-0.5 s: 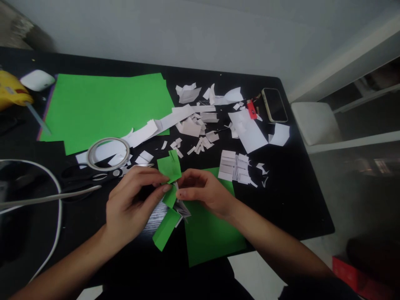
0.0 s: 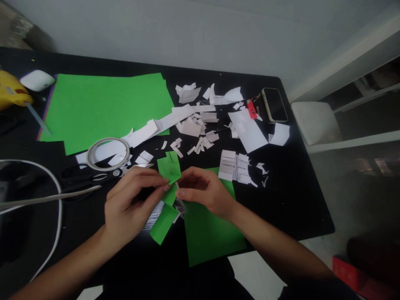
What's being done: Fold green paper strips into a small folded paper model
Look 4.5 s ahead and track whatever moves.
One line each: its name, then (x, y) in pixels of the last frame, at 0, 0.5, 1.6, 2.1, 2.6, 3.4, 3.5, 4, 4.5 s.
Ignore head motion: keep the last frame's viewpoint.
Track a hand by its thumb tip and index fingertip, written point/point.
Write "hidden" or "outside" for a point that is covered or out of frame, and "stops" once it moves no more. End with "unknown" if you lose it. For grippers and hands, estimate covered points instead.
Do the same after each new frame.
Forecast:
folded green paper strip with white paper piece: (169, 197) (172, 197) (176, 192) (177, 190) (177, 189) (177, 189) (177, 191) (178, 199) (177, 202)
right hand: (174, 198)/(177, 185) (172, 195)/(181, 186) (177, 183)/(185, 182) (177, 184)/(183, 177) (178, 182)/(184, 173) (178, 184)/(185, 174) (178, 185)/(185, 174) (176, 186)/(184, 180) (185, 185)/(181, 188)

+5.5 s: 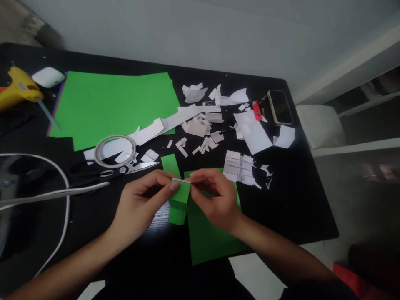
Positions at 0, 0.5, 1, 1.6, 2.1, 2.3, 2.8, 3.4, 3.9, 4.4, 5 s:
folded green paper strip with white paper piece: (179, 198) (179, 202) (179, 204) (179, 205) (182, 205) (182, 206) (181, 206) (181, 206) (182, 205) stops
left hand: (177, 183)/(177, 192) (176, 183)/(173, 179) (177, 183)/(177, 180) (177, 182)/(176, 180) (176, 188)/(180, 185) stops
right hand: (188, 187)/(191, 179) (188, 187)/(192, 178) (188, 187)/(192, 179) (188, 187)/(192, 179) (189, 186)/(193, 179) (188, 185)/(192, 179) (187, 185)/(192, 179) (187, 186)/(189, 183) (181, 190)/(183, 186) (180, 193)/(182, 182) (182, 187)/(183, 185)

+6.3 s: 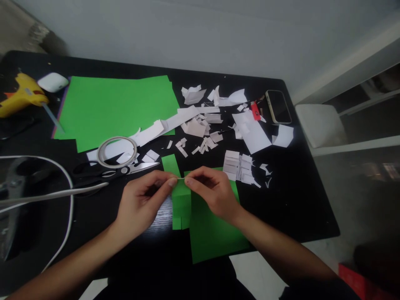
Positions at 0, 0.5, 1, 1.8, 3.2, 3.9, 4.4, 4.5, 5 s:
folded green paper strip with white paper piece: (181, 201) (183, 204) (187, 200) (183, 193) (179, 199) (180, 190) (181, 191) (181, 191) (176, 192)
left hand: (175, 180)/(177, 183) (178, 181)/(181, 187) (178, 188)/(178, 179) (171, 191)/(181, 193) (177, 185)/(175, 179) (180, 186)/(173, 175) (182, 186)/(176, 176) (180, 185)/(175, 175) (179, 194)/(178, 176)
right hand: (183, 181)/(185, 183) (181, 184)/(186, 186) (188, 172)/(190, 176) (190, 173)/(191, 176) (185, 181)/(187, 183) (184, 185)/(184, 176) (180, 190)/(182, 171) (179, 190)/(180, 173) (182, 193)/(180, 187)

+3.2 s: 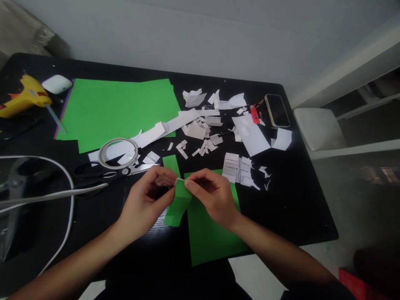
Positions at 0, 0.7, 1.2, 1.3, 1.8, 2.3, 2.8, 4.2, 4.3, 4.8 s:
folded green paper strip with white paper piece: (179, 200) (180, 192) (182, 192) (181, 192) (176, 194) (194, 171) (185, 181) (175, 187) stops
left hand: (178, 187)/(176, 181) (181, 188)/(174, 177) (182, 187)/(177, 177) (181, 186)/(175, 177) (179, 195)/(178, 178) (166, 181)/(162, 170) (186, 191)/(180, 190) (170, 181)/(164, 178) (169, 180)/(163, 175) (171, 182)/(162, 170)
right hand: (185, 183)/(187, 185) (184, 187)/(184, 178) (180, 191)/(182, 173) (180, 191)/(180, 174) (182, 194)/(180, 188) (203, 166)/(201, 161) (193, 181)/(194, 179) (185, 182)/(182, 176) (185, 182)/(181, 176) (181, 193)/(180, 180)

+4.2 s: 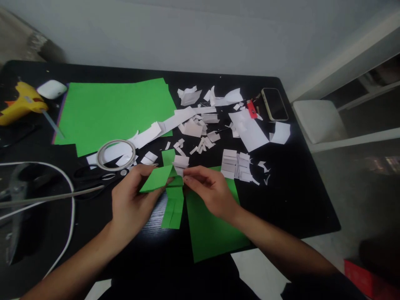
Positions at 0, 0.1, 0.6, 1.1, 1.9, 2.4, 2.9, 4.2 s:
folded green paper strip with white paper piece: (173, 186) (173, 186) (172, 188) (179, 186) (179, 185) (180, 190) (184, 194) (181, 186)
left hand: (168, 180)/(162, 177) (167, 179)/(161, 175) (170, 182)/(160, 170) (172, 180)/(166, 171) (174, 183)/(165, 177) (177, 185)/(168, 181) (175, 185)/(171, 180) (177, 184)/(176, 192)
right hand: (182, 180)/(180, 175) (182, 180)/(179, 175) (179, 191)/(178, 178) (180, 187)/(180, 179) (180, 187)/(190, 175) (180, 186)/(187, 176) (183, 185)/(186, 180) (191, 187)/(192, 185)

